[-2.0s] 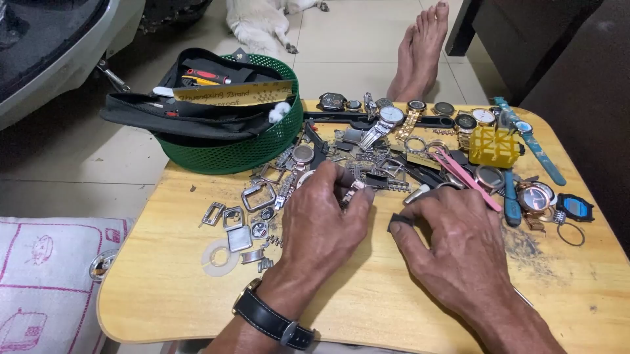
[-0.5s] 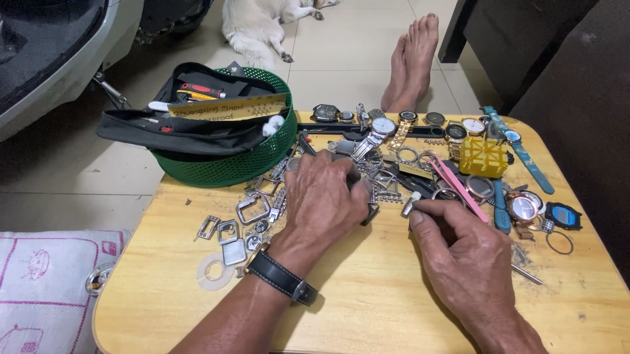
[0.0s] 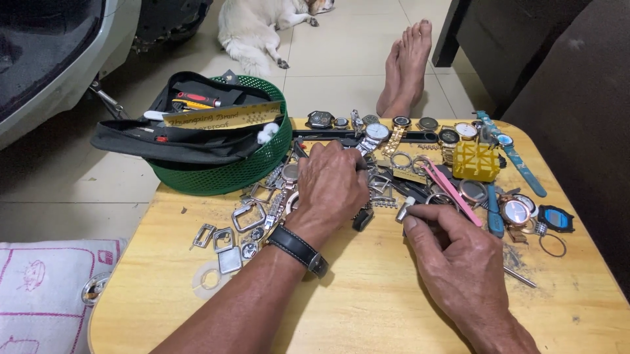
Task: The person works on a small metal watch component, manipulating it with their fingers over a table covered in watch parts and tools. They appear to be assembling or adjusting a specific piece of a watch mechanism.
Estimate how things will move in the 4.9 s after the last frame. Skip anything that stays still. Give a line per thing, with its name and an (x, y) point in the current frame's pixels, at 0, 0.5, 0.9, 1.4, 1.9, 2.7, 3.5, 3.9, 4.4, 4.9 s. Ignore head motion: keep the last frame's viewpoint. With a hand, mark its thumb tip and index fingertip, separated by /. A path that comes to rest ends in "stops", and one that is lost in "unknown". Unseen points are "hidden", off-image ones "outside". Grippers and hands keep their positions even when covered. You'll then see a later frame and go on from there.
small silver watch band link: hidden hidden (392, 213) (395, 217) (389, 229) (390, 222) (385, 219) (382, 218) (387, 216) (380, 218)
small dark sandpaper piece: (408, 214) (417, 215) (405, 199) (406, 207) (416, 208) (397, 206) (388, 211) (385, 211) (396, 205) (383, 209)
left hand: (358, 174)/(357, 171) (374, 173)/(377, 172) (388, 228)/(396, 203) (380, 237)/(388, 203) (383, 215)/(385, 217) (383, 231)/(394, 231) (379, 226)/(386, 227) (381, 226)/(387, 230) (380, 224)/(388, 225) (375, 228)/(383, 229)
right hand: (410, 229)/(411, 216) (425, 216)/(427, 197) (407, 215)/(407, 201) (413, 213)/(414, 200) (429, 207)/(428, 194) (403, 210)/(404, 203) (397, 212)/(400, 207) (392, 217)/(393, 211) (405, 207)/(407, 204) (390, 209)/(393, 204)

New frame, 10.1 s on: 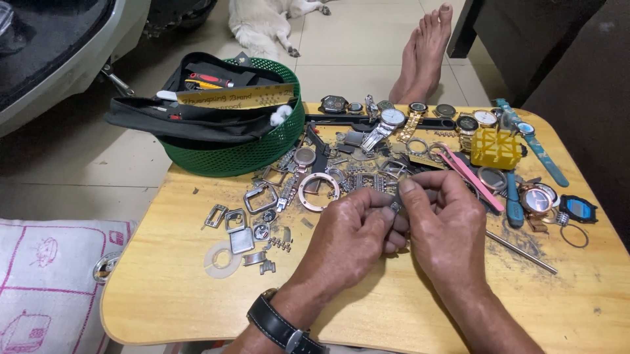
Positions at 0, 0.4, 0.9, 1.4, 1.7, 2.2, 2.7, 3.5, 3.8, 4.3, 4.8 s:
left hand: (389, 217)/(403, 212) (391, 216)/(400, 215) (384, 207)/(396, 208) (383, 203)/(397, 206) (389, 208)/(399, 210) (389, 206)/(404, 203) (392, 217)/(400, 215) (388, 206)/(397, 207) stops
right hand: (405, 189)/(411, 185) (405, 194)/(409, 189) (401, 190)/(406, 183) (399, 199)/(402, 191) (395, 200)/(397, 196) (399, 197)/(402, 184) (405, 195)/(407, 191) (401, 196)/(401, 189) (398, 199)/(398, 178) (402, 195)/(404, 189) (411, 189)/(412, 190)

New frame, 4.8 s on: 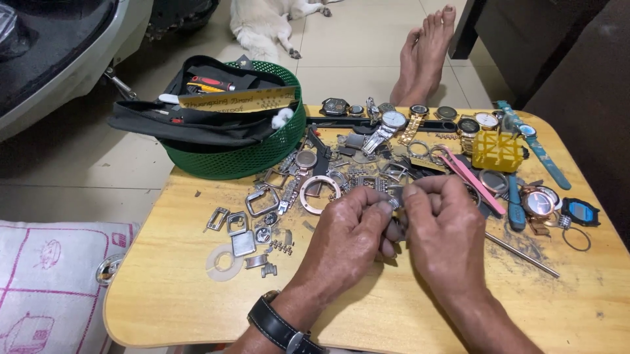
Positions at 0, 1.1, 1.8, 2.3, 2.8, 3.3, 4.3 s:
right hand: (412, 192)/(413, 192) (404, 201)/(405, 192) (407, 197)/(406, 186) (406, 199)/(407, 186) (400, 203)/(397, 189) (396, 205)/(394, 192) (395, 202)/(402, 199)

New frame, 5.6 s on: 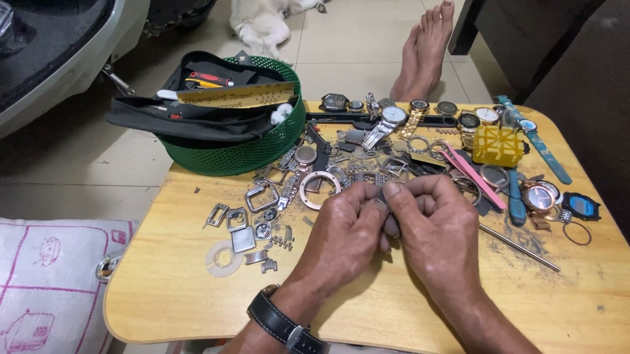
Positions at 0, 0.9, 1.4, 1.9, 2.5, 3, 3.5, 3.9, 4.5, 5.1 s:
small dark sandpaper piece: (383, 194) (401, 184) (398, 188) (394, 189) (389, 193) (390, 195) (390, 194) (395, 190) (388, 197) (391, 200)
right hand: (391, 196)/(397, 199) (407, 186)/(415, 186) (406, 188)/(414, 181) (402, 188)/(408, 180) (397, 197)/(404, 185) (398, 196)/(404, 188) (397, 194)/(404, 183) (402, 191)/(408, 181) (395, 196)/(404, 176) (399, 198)/(409, 176)

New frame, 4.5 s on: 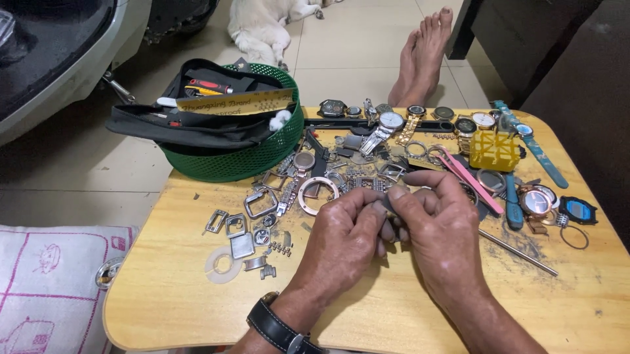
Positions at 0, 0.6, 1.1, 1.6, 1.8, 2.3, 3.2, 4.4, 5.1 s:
small silver watch band link: (383, 204) (385, 202) (385, 201) (384, 197) (384, 198) (385, 200) hidden (394, 207) (396, 208)
small dark sandpaper piece: (388, 201) (391, 204) (391, 205) (390, 200) (391, 199) (389, 201) (386, 199) (395, 190) (395, 188)
right hand: (395, 200)/(404, 180) (399, 201)/(409, 180) (401, 201)/(411, 183) (399, 198)/(409, 183) (399, 199)/(408, 187) (396, 202)/(404, 187) (392, 202)/(394, 177) (400, 192)/(404, 188) (405, 187)/(407, 186)

